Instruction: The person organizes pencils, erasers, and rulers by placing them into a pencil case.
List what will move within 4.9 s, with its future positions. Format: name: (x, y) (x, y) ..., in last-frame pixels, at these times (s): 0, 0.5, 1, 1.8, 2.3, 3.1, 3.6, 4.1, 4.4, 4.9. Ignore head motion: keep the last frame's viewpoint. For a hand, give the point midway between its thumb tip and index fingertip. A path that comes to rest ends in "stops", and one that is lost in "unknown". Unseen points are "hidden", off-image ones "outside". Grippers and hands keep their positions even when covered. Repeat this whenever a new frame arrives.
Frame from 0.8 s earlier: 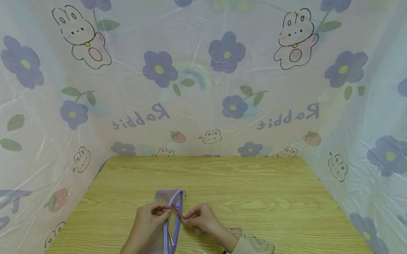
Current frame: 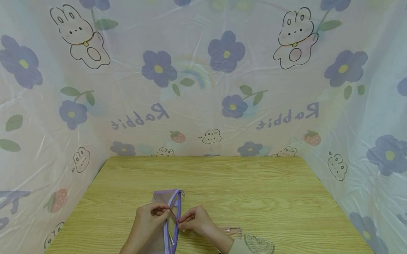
red pencil: (175, 217) (173, 220) (171, 223) (168, 228) (170, 229) stops
right hand: (180, 227) (177, 228) (173, 230) (169, 233) (174, 229) (191, 217) (199, 213) (204, 215) (205, 219) (208, 225)

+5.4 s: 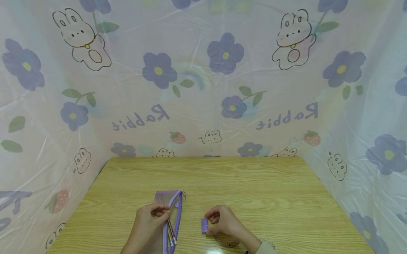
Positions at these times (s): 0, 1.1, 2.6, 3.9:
purple eraser: (205, 226) (205, 226) (190, 226) (176, 231)
right hand: (208, 229) (207, 230) (192, 228) (180, 234)

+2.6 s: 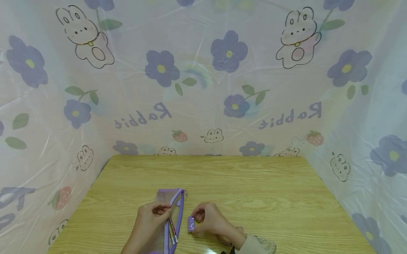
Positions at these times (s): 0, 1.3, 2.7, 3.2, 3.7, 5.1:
purple eraser: (191, 224) (178, 229) (172, 231) stops
right hand: (193, 227) (181, 233) (171, 236) (174, 233) (181, 229) (221, 221)

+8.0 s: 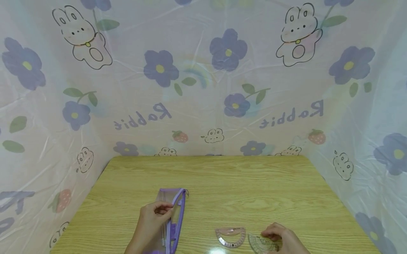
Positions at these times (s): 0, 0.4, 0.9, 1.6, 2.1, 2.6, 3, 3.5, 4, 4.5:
right hand: (264, 244) (266, 247) (267, 249) (267, 250) (267, 250) (271, 249) (273, 247) (275, 244) (278, 244) (278, 240)

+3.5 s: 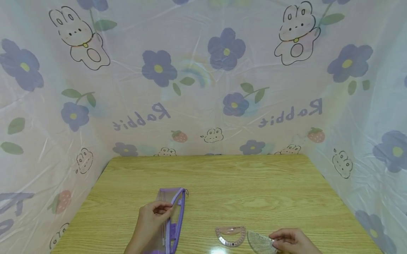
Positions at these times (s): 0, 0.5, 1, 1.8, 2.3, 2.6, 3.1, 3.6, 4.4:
clear protractor: (263, 243) (263, 243) (264, 239) (251, 224) (241, 219) (236, 217) (232, 214) (229, 213) (217, 209)
right hand: (275, 243) (278, 243) (278, 239) (265, 224) (255, 219) (251, 217) (246, 214) (243, 213) (230, 208)

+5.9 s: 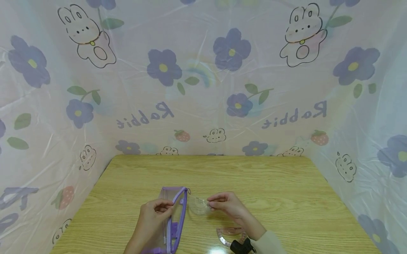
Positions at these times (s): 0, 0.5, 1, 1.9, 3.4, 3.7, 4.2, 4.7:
clear protractor: (200, 206) (195, 205) (190, 204) (184, 203) (179, 202) (178, 202) (177, 204) (177, 208)
right hand: (211, 204) (205, 203) (201, 202) (194, 202) (187, 201) (186, 202) (183, 206) (182, 207)

